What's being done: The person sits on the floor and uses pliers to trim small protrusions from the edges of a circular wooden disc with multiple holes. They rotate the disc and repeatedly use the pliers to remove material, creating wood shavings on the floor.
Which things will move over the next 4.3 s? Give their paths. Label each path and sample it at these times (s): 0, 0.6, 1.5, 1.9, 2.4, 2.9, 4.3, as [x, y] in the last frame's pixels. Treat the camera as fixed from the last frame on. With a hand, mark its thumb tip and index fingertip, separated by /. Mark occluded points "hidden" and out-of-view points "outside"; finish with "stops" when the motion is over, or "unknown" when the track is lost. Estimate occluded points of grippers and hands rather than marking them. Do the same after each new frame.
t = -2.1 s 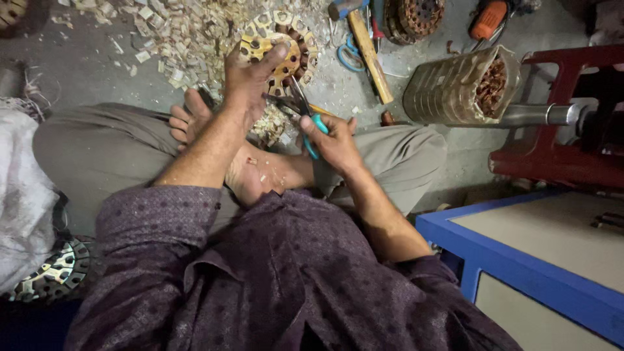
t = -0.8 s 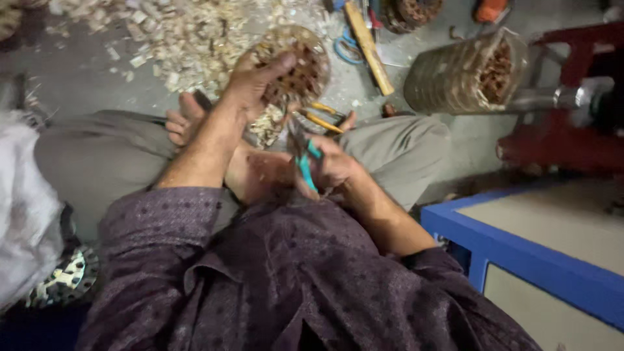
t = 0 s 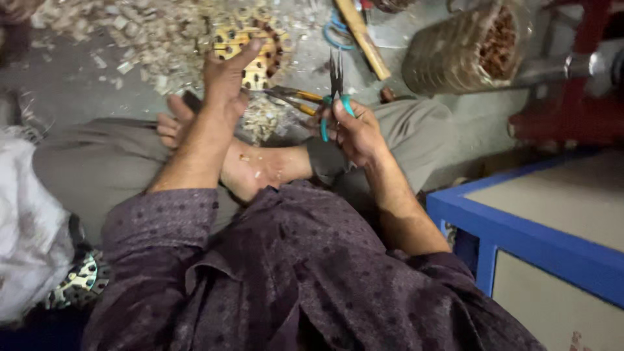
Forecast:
round slotted disc with holes: [248, 52] [258, 46] [271, 53] [286, 78] [283, 65] [254, 42] [223, 34]
teal-handled needle-nose pliers: [337, 93] [311, 102] [310, 103] [305, 146] [315, 163] [471, 78] [303, 87]
left hand: [257, 43]/[242, 30] [261, 41]/[248, 28] [282, 52]/[265, 33] [287, 79]/[291, 55] [282, 59]/[262, 39] [249, 44]/[242, 35] [232, 28]/[213, 17]
right hand: [340, 102]/[329, 111] [308, 116]/[308, 120] [302, 116]/[313, 121] [322, 150]/[311, 175] [317, 180]/[307, 167] [471, 80]/[444, 80] [304, 101]/[316, 93]

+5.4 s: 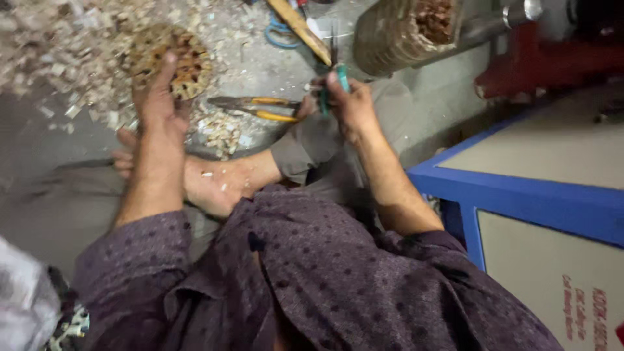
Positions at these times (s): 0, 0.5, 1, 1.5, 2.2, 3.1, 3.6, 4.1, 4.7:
round slotted disc with holes: [172, 62] [188, 63] [198, 67] [205, 65] [235, 103] [221, 81] [215, 77] [236, 107] [204, 68]
teal-handled needle-nose pliers: [335, 68] [256, 104] [255, 103] [260, 106] [267, 167] [264, 121] [262, 118] [284, 216] [398, 51]
left hand: [173, 60]/[152, 54] [183, 59]/[161, 64] [198, 59]/[187, 52] [214, 66]/[193, 52] [225, 102]/[233, 74] [230, 80]/[212, 58] [220, 72]/[198, 58] [235, 99]/[233, 75] [197, 66]/[194, 55]
right hand: [333, 75]/[319, 84] [259, 118]/[268, 121] [248, 114]/[272, 116] [254, 121]/[273, 129] [282, 169]/[283, 190] [263, 130]/[275, 146] [263, 130]/[274, 138] [274, 174]/[283, 198] [402, 52]/[382, 44]

